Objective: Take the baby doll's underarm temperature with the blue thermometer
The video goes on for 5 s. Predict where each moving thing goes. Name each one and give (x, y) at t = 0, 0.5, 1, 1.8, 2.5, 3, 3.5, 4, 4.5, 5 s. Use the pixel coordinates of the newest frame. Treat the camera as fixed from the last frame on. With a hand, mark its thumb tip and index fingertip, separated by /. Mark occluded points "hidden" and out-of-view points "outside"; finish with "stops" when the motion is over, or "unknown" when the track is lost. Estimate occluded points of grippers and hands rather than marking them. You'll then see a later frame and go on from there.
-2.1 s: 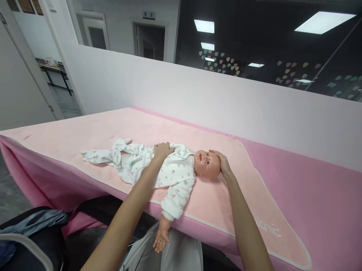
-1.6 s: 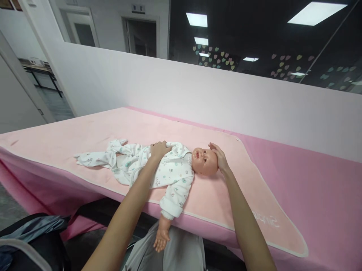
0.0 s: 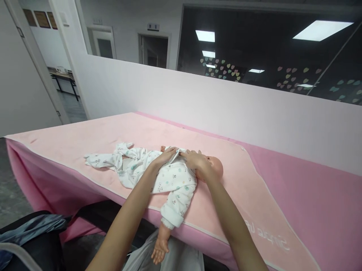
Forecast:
blue-tipped thermometer: hidden hidden hidden (195, 147) (183, 143) (216, 138) (199, 172) (207, 195) stops
left hand: (180, 149)/(181, 153) (180, 148)/(179, 153) (180, 148)/(180, 153) (184, 158)/(185, 153) (173, 145)/(174, 145) (186, 158)/(187, 156) (186, 158)/(188, 157) (185, 160)/(187, 158) (185, 159)/(187, 158) (185, 162)/(187, 161)

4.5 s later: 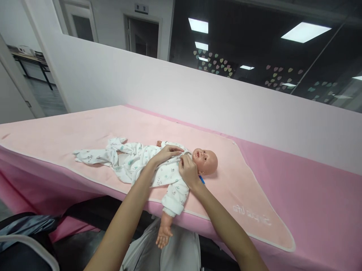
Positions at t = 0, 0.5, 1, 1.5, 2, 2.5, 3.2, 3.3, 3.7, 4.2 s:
left hand: (182, 153)/(185, 152) (182, 156)/(185, 156) (183, 158)/(184, 155) (182, 160)/(182, 157) (183, 161)/(182, 158) (184, 161)/(184, 158) (181, 156)/(183, 155) (181, 156)/(183, 157) (182, 154)/(183, 157) (169, 162)/(171, 161)
right hand: (183, 160)/(179, 159) (183, 159)/(181, 153) (185, 158)/(181, 154) (185, 160)/(181, 154) (186, 160)/(181, 155) (186, 160)/(181, 155) (186, 160)/(180, 155) (185, 160)/(180, 155) (185, 160)/(179, 156) (174, 160)/(172, 159)

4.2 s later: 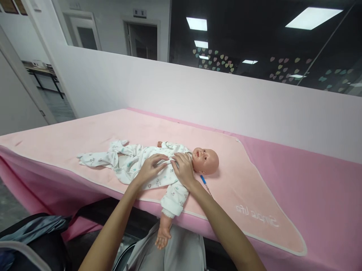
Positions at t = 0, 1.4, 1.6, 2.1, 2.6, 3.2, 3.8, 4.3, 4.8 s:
left hand: (167, 162)/(170, 161) (165, 163)/(167, 163) (162, 163)/(166, 160) (149, 164)/(154, 162) (154, 168)/(156, 164) (153, 170)/(154, 166) (154, 169)/(155, 169) stops
right hand: (173, 160)/(171, 158) (171, 160)/(169, 161) (168, 161)/(168, 161) (160, 165)/(158, 162) (157, 166)/(155, 164) (158, 166)/(156, 165) stops

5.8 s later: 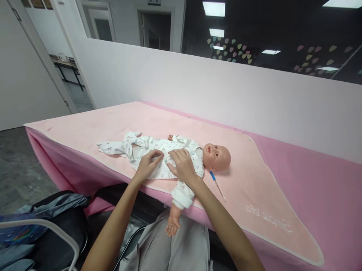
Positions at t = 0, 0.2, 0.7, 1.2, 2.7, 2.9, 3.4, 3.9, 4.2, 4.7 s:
blue-tipped thermometer: (217, 185) (218, 185) (220, 183) (227, 189) (250, 190) (243, 185) (221, 189) (222, 184) (219, 180) (218, 181)
left hand: (163, 156)/(164, 156) (166, 160)/(167, 159) (168, 162)/(166, 160) (167, 161)/(166, 159) (167, 161)/(166, 160) (167, 161)/(166, 159) (163, 161)/(164, 159) (177, 145)/(180, 144) (197, 152)/(195, 152) (193, 151)/(195, 150)
right hand: (169, 162)/(168, 154) (195, 174)/(194, 169) (231, 190)/(228, 194) (237, 175)/(252, 195) (235, 175)/(246, 195) (237, 175)/(246, 196) (237, 177)/(245, 196) (235, 175)/(237, 190) (230, 178)/(231, 187) (198, 155)/(195, 156)

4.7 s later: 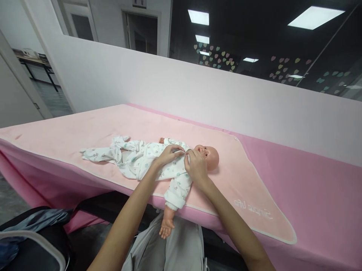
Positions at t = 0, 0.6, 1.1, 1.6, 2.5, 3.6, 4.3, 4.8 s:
left hand: (184, 153)/(185, 153) (183, 151)/(182, 152) (183, 153)/(184, 151) (182, 149)/(184, 149) (182, 151)/(183, 149) (165, 144)/(168, 145) (170, 155)/(171, 156) (174, 159)/(174, 154)
right hand: (188, 157)/(186, 158) (185, 155)/(179, 150) (185, 155)/(180, 150) (186, 154)/(181, 148) (185, 153)/(181, 148) (183, 159)/(177, 154) (178, 158)/(174, 154) (176, 157)/(174, 157)

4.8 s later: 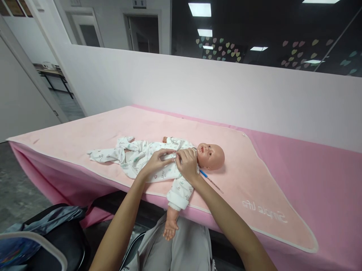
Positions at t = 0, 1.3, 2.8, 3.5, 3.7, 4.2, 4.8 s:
blue-tipped thermometer: (211, 181) (211, 181) (211, 181) (210, 183) (210, 183) (206, 161) hidden
left hand: (175, 158)/(176, 153) (159, 160)/(157, 157) (159, 161)/(158, 160) (160, 165)/(157, 166) (167, 151)/(168, 151) (176, 139)/(177, 143) (177, 133)/(180, 142)
right hand: (178, 155)/(176, 156) (179, 156)/(176, 157) (179, 156)/(176, 157) (191, 175)/(187, 170) (214, 186)/(213, 183) (215, 166)/(213, 168) (186, 148)/(184, 150)

